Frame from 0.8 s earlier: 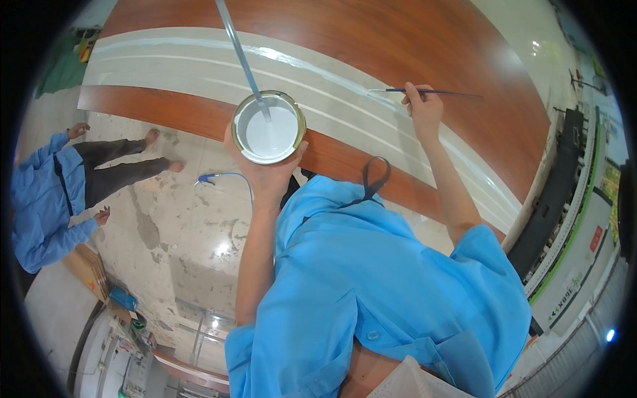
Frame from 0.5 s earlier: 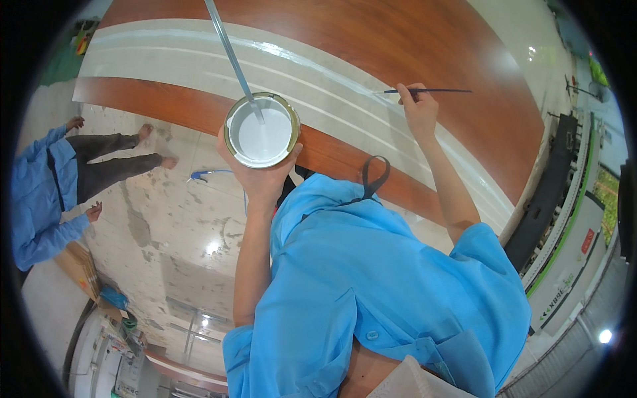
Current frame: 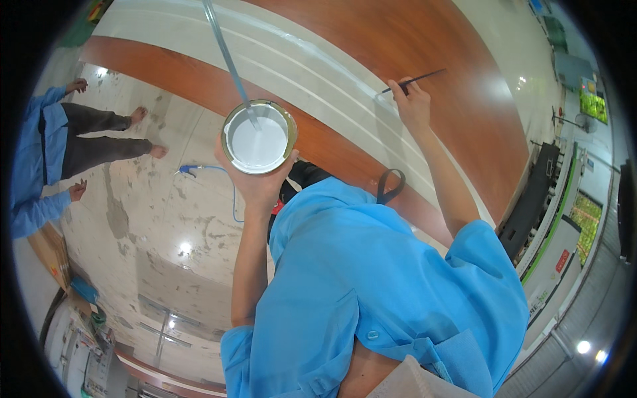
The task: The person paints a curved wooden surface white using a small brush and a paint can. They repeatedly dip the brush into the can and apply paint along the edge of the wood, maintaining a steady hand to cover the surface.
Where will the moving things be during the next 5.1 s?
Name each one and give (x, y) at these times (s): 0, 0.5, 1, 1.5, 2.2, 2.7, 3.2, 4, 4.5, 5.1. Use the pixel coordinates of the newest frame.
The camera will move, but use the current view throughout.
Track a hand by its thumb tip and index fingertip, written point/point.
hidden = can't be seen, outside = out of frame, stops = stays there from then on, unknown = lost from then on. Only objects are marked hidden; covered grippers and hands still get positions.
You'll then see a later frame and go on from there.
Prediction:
open can of white paint: (259, 137) (254, 138) (264, 129) (255, 139) (256, 143) (259, 146) (310, 116) outside outside outside
thin dark blue paintbrush: (410, 82) (407, 32) (434, 38) (425, 107) (432, 142) (420, 74) outside (479, 53) (534, 42) (519, 3)
long metal stirring strip: (228, 60) (201, 40) (198, 27) (215, 46) (232, 57) (208, 42) outside hidden outside outside
left hand: (299, 153)/(228, 126) (303, 152)/(212, 131) (316, 144)/(216, 120) (292, 156)/(226, 126) (288, 163)/(231, 127) (305, 161)/(217, 134) (372, 135)/(233, 104) (406, 27)/outside (383, 6)/outside (382, 6)/outside
right hand: (390, 81)/(395, 89) (389, 33)/(394, 41) (413, 32)/(414, 41) (406, 100)/(407, 106) (419, 136)/(423, 142) (407, 73)/(410, 81) outside (463, 40)/(460, 52) (522, 30)/(516, 35) outside

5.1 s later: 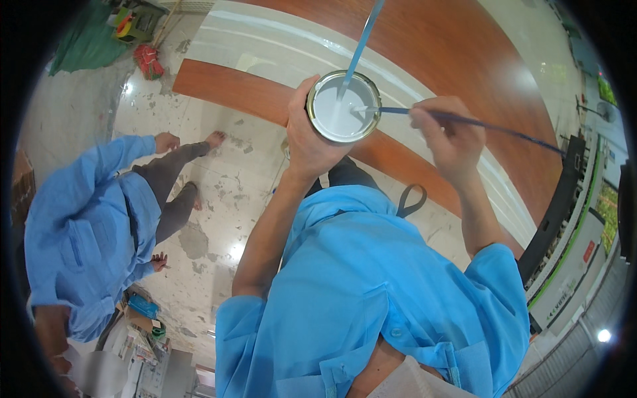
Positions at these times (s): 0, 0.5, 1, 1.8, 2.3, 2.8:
open can of white paint: (343, 106) (349, 111) (350, 112) (328, 118) (328, 125) (328, 130)
thin dark blue paintbrush: (460, 119) (417, 114) (416, 122) (449, 132) (448, 118) (436, 79)
long metal stirring strip: (362, 42) (361, 52) (360, 56) (328, 58) (319, 65) (303, 68)
left hand: (363, 131)/(314, 80) (374, 132)/(331, 85) (369, 137)/(330, 92) (353, 141)/(309, 103) (354, 146)/(306, 110) (357, 145)/(300, 121)
right hand: (412, 112)/(417, 108) (434, 103)/(424, 114) (425, 120)/(415, 116) (439, 124)/(437, 122) (432, 114)/(431, 114) (419, 80)/(419, 81)

